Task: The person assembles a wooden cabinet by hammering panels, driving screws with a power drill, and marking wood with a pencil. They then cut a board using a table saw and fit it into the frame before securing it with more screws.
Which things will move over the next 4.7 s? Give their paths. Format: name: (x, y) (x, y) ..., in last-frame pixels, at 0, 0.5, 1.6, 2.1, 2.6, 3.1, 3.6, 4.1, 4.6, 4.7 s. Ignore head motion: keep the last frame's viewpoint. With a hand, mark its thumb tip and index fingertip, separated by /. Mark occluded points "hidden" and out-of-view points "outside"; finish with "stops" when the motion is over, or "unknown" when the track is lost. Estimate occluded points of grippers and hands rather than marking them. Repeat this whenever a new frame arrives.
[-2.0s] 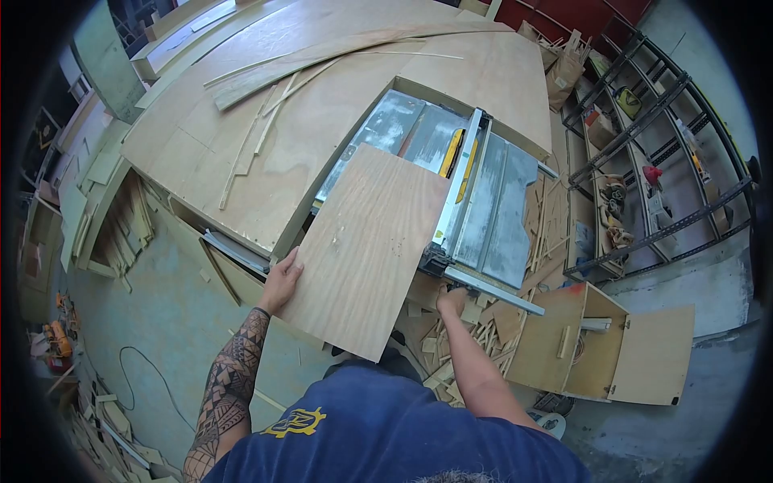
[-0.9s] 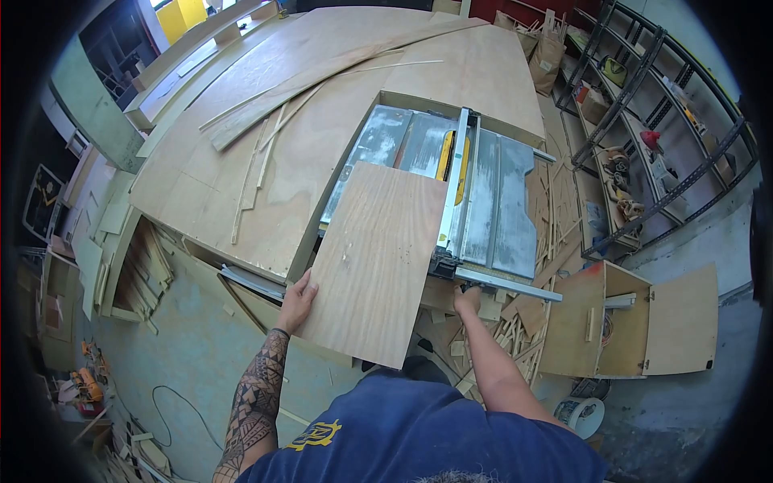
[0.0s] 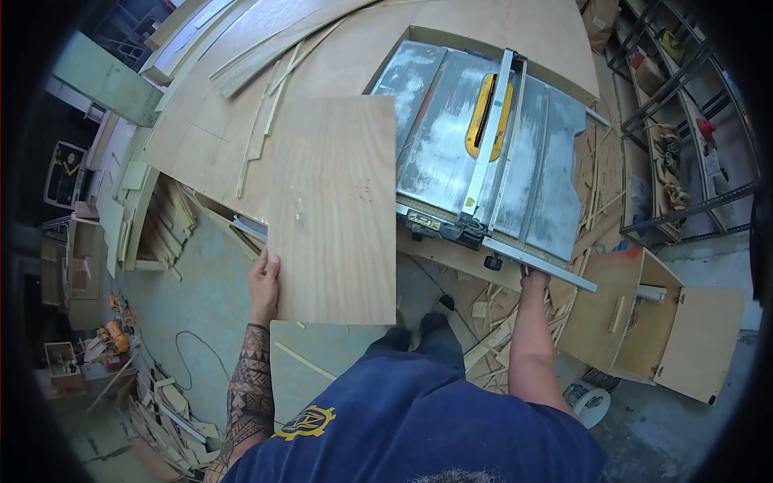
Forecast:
rectangular plywood board: (333, 208) (309, 234) (372, 233) (383, 232) (391, 221) (395, 208) (404, 186) (413, 164) (417, 142) (420, 135)
left hand: (276, 259)/(271, 246) (261, 290)/(253, 278) (308, 276)/(302, 255) (316, 269)/(311, 239) unknown
right hand: (546, 258)/(543, 255) (425, 247)/(417, 247) (417, 309)/(399, 313) (403, 328)/(400, 328) (409, 315)/(406, 317) (415, 300)/(411, 304) (370, 297)/(378, 253) (387, 262)/(392, 213) (391, 240)/(403, 189) (392, 233)/(407, 180)

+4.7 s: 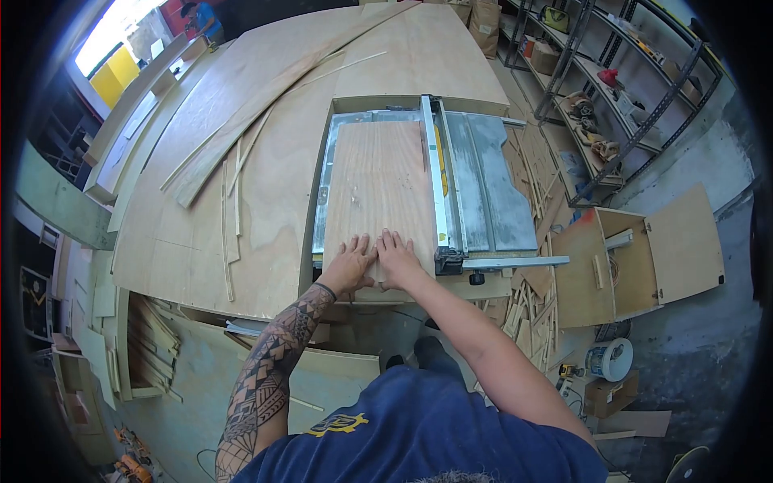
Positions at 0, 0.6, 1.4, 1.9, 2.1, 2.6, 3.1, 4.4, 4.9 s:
rectangular plywood board: (380, 197) (379, 167) (381, 146) (382, 135) (380, 129) (379, 119) (361, 157) (246, 410) (234, 474)
left hand: (372, 284)/(377, 245) (371, 246)/(376, 215) unknown
right hand: (386, 287)/(382, 238) (384, 242)/(384, 226) (452, 219)/(458, 207) (443, 233)/(450, 220) (444, 231)/(449, 221) (444, 232)/(450, 219) (394, 329)/(388, 325) (383, 344)/(371, 349) (242, 451)/(237, 441)

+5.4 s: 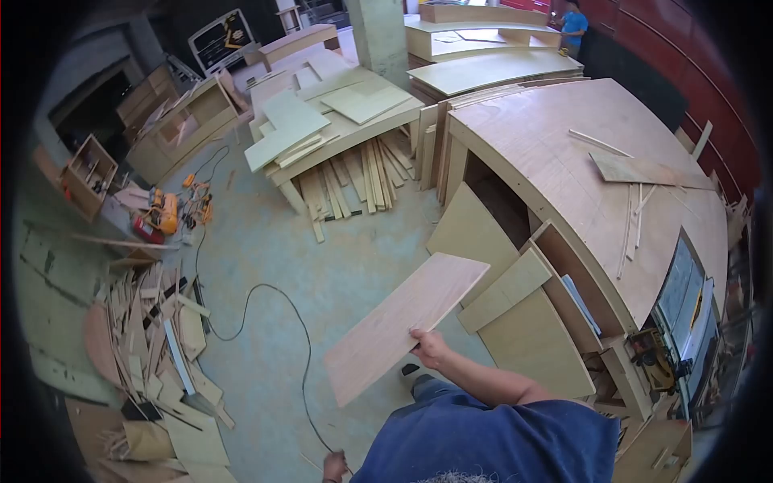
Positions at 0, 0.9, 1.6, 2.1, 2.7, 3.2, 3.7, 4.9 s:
rectangular plywood board: (405, 324) (256, 202) (231, 128) (228, 117) (212, 107) (174, 118) (157, 133) (119, 157)
left hand: (346, 451)/(346, 452) (185, 264)/(190, 267) (203, 217)/(205, 223) (188, 166)/(189, 170) (193, 148)/(194, 151) (175, 116)/(177, 117) (156, 133)/(158, 135) (115, 161)/(117, 163)
right hand: (410, 329)/(408, 324) (263, 203)/(269, 201) (234, 128)/(237, 127) (232, 114)/(235, 114) (215, 105)/(216, 106) (179, 112)/(179, 115) (190, 122)/(194, 123) (133, 147)/(132, 149)

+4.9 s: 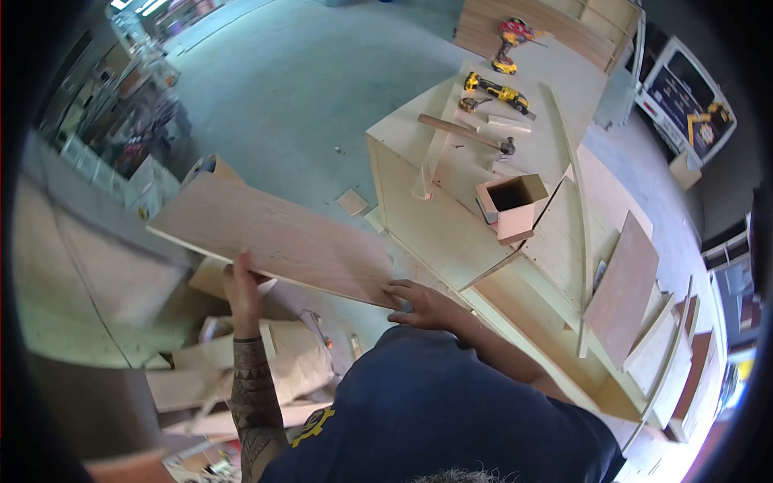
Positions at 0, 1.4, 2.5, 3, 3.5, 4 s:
rectangular plywood board: (280, 239) (327, 81) (409, 110) (412, 106) (415, 113) (418, 130)
left hand: (244, 252)/(253, 254) (318, 72)/(321, 80) (419, 96)/(417, 104) (435, 95)/(435, 109) (435, 99)/(434, 116) (433, 134)/(430, 151)
right hand: (394, 319)/(387, 288) (332, 135)/(333, 145) (361, 155)/(361, 154) (371, 131)/(378, 133) (376, 140)/(381, 138) (378, 128)/(386, 128)

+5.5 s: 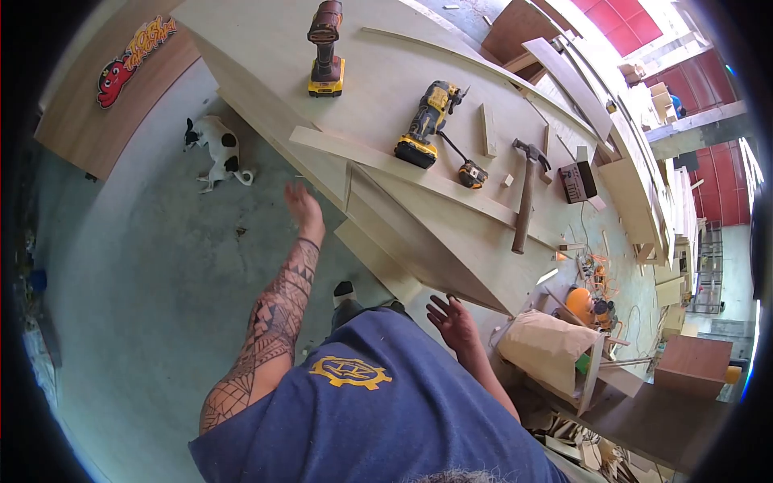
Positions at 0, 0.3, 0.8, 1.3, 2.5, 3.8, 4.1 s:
red and orange cordless impact driver: (325, 51) (325, 51) (324, 48) (281, 60) (358, 304) (355, 304) (359, 292)
small black screw: hidden hidden hidden hidden (406, 221) (391, 224) (385, 237)
left hand: (304, 188)/(297, 185) (314, 165)/(300, 160) (340, 59)/(313, 47) (303, 48)/(295, 33) (367, 305)/(361, 294) (355, 305)/(348, 298) (358, 292)/(358, 290)
right hand: (450, 300)/(446, 292) (459, 275)/(459, 259) (459, 274)/(453, 268) (473, 283)/(469, 290) (408, 199)/(401, 202) (395, 225)/(388, 228) (425, 229)/(417, 236)

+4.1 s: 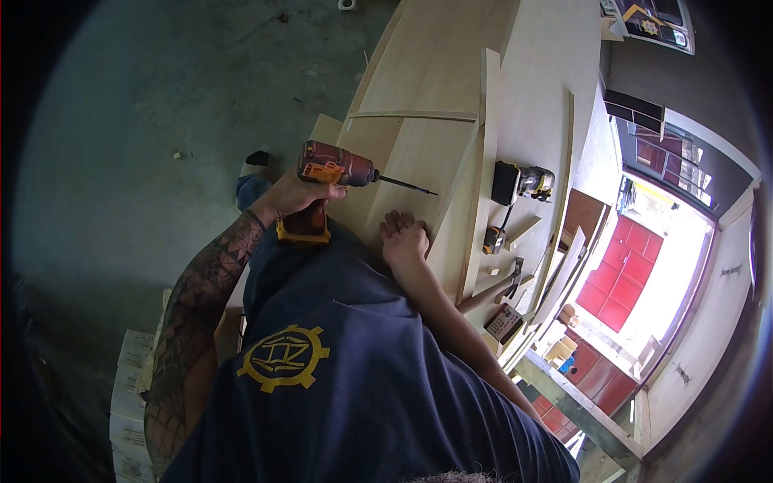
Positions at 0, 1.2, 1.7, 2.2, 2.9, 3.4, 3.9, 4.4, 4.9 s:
rectangular plywood board: (389, 208) (393, 209) (392, 207) (391, 207) (403, 223) stops
red and orange cordless impact driver: (324, 186) (331, 189) (340, 192) (343, 193) (323, 178) (270, 194) (306, 211) (316, 200) (314, 202)
left hand: (340, 191)/(339, 188) (349, 197)/(351, 185) (360, 198)/(360, 188) (364, 197)/(360, 192) (345, 179)/(345, 179) (294, 193)/(291, 188) (332, 215)/(328, 210) (345, 206)/(340, 201) (341, 210)/(342, 200)
right hand: (419, 220)/(400, 212) (423, 223)/(404, 218) (422, 224)/(404, 218) (421, 223)/(403, 217) (532, 310)/(531, 305) (509, 319)/(511, 318) (508, 319)/(510, 315) (510, 325)/(510, 322) (535, 343)/(535, 336)

